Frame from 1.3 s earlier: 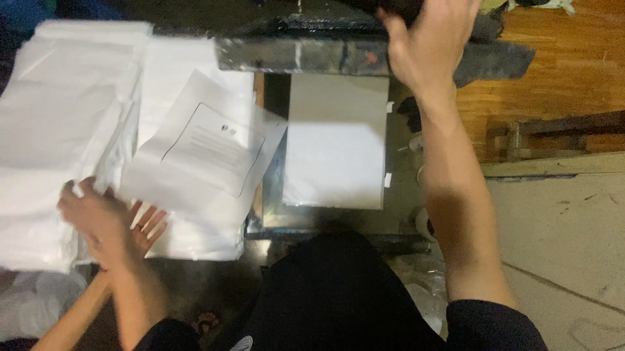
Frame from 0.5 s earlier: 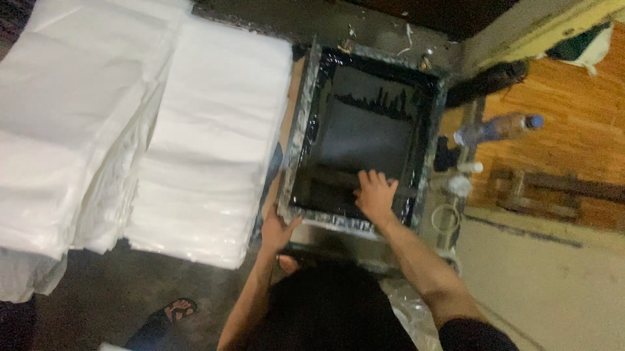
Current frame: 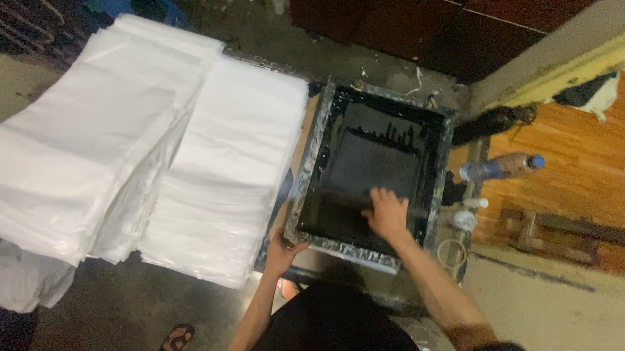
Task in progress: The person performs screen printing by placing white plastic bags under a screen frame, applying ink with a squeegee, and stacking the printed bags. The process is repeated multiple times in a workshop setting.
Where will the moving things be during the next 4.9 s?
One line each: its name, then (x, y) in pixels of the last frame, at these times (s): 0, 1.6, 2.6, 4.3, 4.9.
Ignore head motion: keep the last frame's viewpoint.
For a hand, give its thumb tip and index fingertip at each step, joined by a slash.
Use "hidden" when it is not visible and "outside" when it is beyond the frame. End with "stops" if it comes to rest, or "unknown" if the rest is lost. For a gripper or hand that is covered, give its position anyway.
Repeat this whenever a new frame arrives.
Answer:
screen printing frame: (371, 177) hidden (373, 173) (432, 102) (380, 171)
black squeegee: (376, 207) hidden (390, 147) hidden (390, 229)
white plastic bag: hidden (372, 196) hidden (263, 185) (212, 184)
left hand: (305, 241)/(286, 230) (293, 232)/(290, 221) (309, 239)/(289, 228) (196, 180)/(191, 190) (321, 239)/(306, 215)

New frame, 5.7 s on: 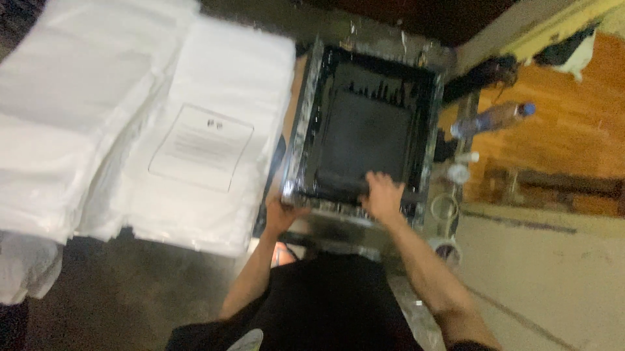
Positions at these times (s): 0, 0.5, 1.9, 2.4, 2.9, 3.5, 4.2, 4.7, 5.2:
screen printing frame: (366, 132) (363, 131) (454, 58) (449, 74) (409, 71) (408, 64) (415, 64) (440, 68) (438, 83)
black squeegee: (366, 187) (372, 126) (538, 5) (522, 26) (490, 19) (490, 11) (496, 7) (512, 23) (505, 41)
white plastic bag: hidden hidden (295, 159) (191, 181) (183, 252) hidden hidden hidden hidden
bundle of white plastic bags: hidden hidden hidden hidden hidden (217, 108) (231, 96) (223, 66) (342, 210)
left hand: (309, 209)/(288, 192) (311, 204)/(284, 196) (212, 161)/(208, 161) (74, 187)/(43, 192) (324, 187)/(314, 172) (208, 167)/(213, 150) (220, 152)/(216, 138) (205, 95)/(189, 90) (310, 131)/(307, 127)
right hand: (363, 199)/(368, 177) (368, 135)/(374, 117) (500, 22)/outside (489, 36)/outside (486, 48)/(518, 8) (486, 39)/outside (490, 40)/outside (482, 35)/outside (479, 49)/(515, 11)

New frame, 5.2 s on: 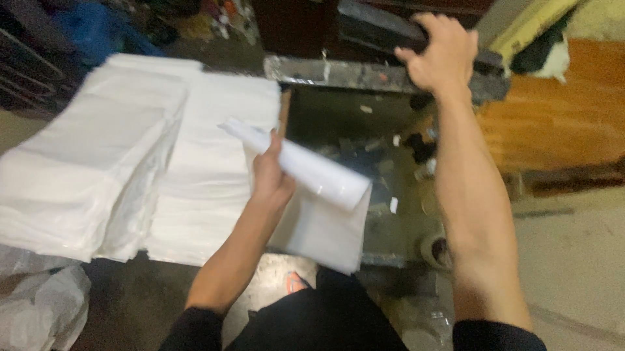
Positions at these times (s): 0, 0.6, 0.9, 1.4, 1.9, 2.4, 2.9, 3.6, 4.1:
screen printing frame: (376, 78) (376, 68) (374, 72) (370, 68) (372, 70) (377, 67) (379, 67) (346, 146) (346, 139)
black squeegee: (415, 37) (414, 25) (416, 29) (414, 27) (409, 28) (411, 25) (415, 24) (361, 103) (357, 138)
bundle of white plastic bags: (317, 195) (334, 149) (345, 176) (344, 169) (346, 166) (351, 167) (352, 166) (354, 154) (354, 154)
left hand: (275, 128)/(276, 128) (327, 189)/(323, 207) (339, 246)/(336, 223) (335, 208)/(330, 228) (323, 227)/(289, 211) (311, 231)/(296, 189) (310, 135)/(297, 128) (307, 213)/(295, 205) (304, 201)/(283, 193)
right hand: (398, 46)/(415, 14) (397, 40)/(414, 7) (397, 45)/(413, 14) (396, 40)/(412, 9) (394, 40)/(411, 10) (398, 38)/(415, 10) (400, 38)/(418, 7) (359, 110)/(362, 97) (353, 151)/(353, 128)

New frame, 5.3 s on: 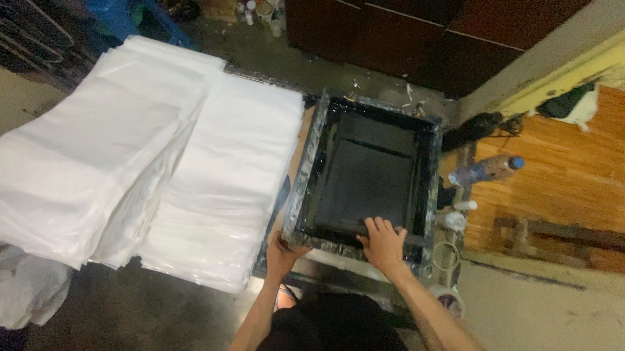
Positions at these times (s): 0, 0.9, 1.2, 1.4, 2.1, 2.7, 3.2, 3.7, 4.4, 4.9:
screen printing frame: (366, 180) (446, 113) (437, 97) (414, 127) (366, 187) (365, 176) (382, 175) (429, 139) (441, 119) (431, 136)
black squeegee: (373, 232) (502, 71) (519, 84) (469, 132) (372, 227) (384, 134) (410, 209) (484, 106) (493, 75) (482, 96)
white plastic bag: hidden (361, 209) (357, 198) (280, 187) (221, 198) (221, 198) (221, 198) (221, 198) (221, 198) hidden
white plastic bag: hidden hidden hidden (347, 259) (347, 259) (347, 259) (347, 259) (361, 209) (362, 209) (240, 208)
left hand: (310, 246)/(286, 235) (325, 237)/(316, 234) (306, 221)/(305, 218) (216, 179)/(216, 171) (305, 246)/(289, 238) (306, 242)/(290, 233) (317, 210)/(292, 197) (318, 241)/(312, 240) (316, 236)/(309, 239) (173, 185)/(143, 177)
right hand: (364, 233)/(370, 220) (472, 82)/(508, 56) (466, 68)/(503, 61) unknown

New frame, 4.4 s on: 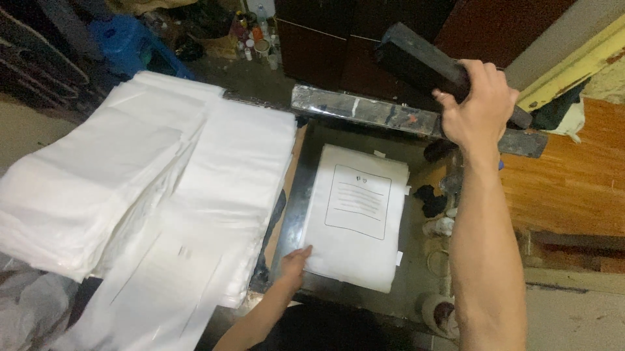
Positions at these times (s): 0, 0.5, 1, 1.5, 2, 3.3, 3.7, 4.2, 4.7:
screen printing frame: (410, 119) (405, 135) (357, 192) (355, 194) (351, 190) (358, 176) (385, 145) (405, 91) (376, 174)
black squeegee: (449, 78) (443, 96) (373, 235) (378, 123) (358, 235) (378, 214) (430, 122) (440, 43) (409, 173)
white plastic bag: (355, 217) (238, 221) (195, 274) hidden hidden hidden hidden hidden hidden
white plastic bag: hidden (313, 264) (313, 264) (313, 264) (313, 264) (313, 264) (342, 216) (319, 172) (132, 225)
left hand: (311, 245)/(305, 249) (175, 198)/(147, 192) (311, 252)/(299, 236) (307, 255)/(297, 242) (299, 250)/(287, 241) (306, 227)/(289, 212) (309, 242)/(304, 243) (246, 209)/(251, 205) (260, 220)/(259, 211)
right hand: (436, 92)/(458, 66) (429, 113)/(449, 86) (381, 242)/(382, 225) (372, 133)/(376, 119) (353, 244)/(356, 220) (386, 228)/(390, 211) (430, 138)/(438, 109) (432, 68)/(455, 37) (408, 190)/(414, 166)

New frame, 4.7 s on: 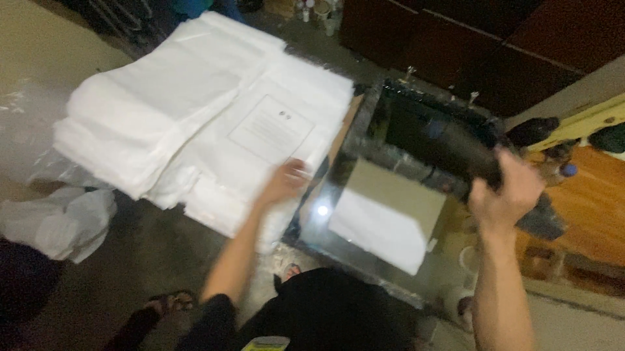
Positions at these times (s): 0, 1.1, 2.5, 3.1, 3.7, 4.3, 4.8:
screen printing frame: (444, 151) (402, 158) (475, 114) (400, 162) (398, 159) (444, 122) (435, 111)
black squeegee: (483, 156) (409, 171) (522, 78) (390, 208) (408, 169) (500, 124) hidden
white plastic bag: (386, 216) (386, 216) (263, 138) (248, 151) hidden hidden hidden
white plastic bag: hidden hidden (370, 243) (370, 243) (370, 243) (370, 243) (396, 177)
left hand: (304, 181)/(303, 172) (345, 204)/(328, 190) (203, 155)/(206, 133) (331, 219)/(314, 214) (333, 209)/(318, 192) (344, 203)/(342, 188) (336, 191)/(332, 185)
right hand: (477, 174)/(492, 149) (400, 175)/(405, 157) (508, 102)/(545, 59) (384, 219)/(391, 197) (398, 173)/(407, 154) (493, 144)/(512, 113) unknown

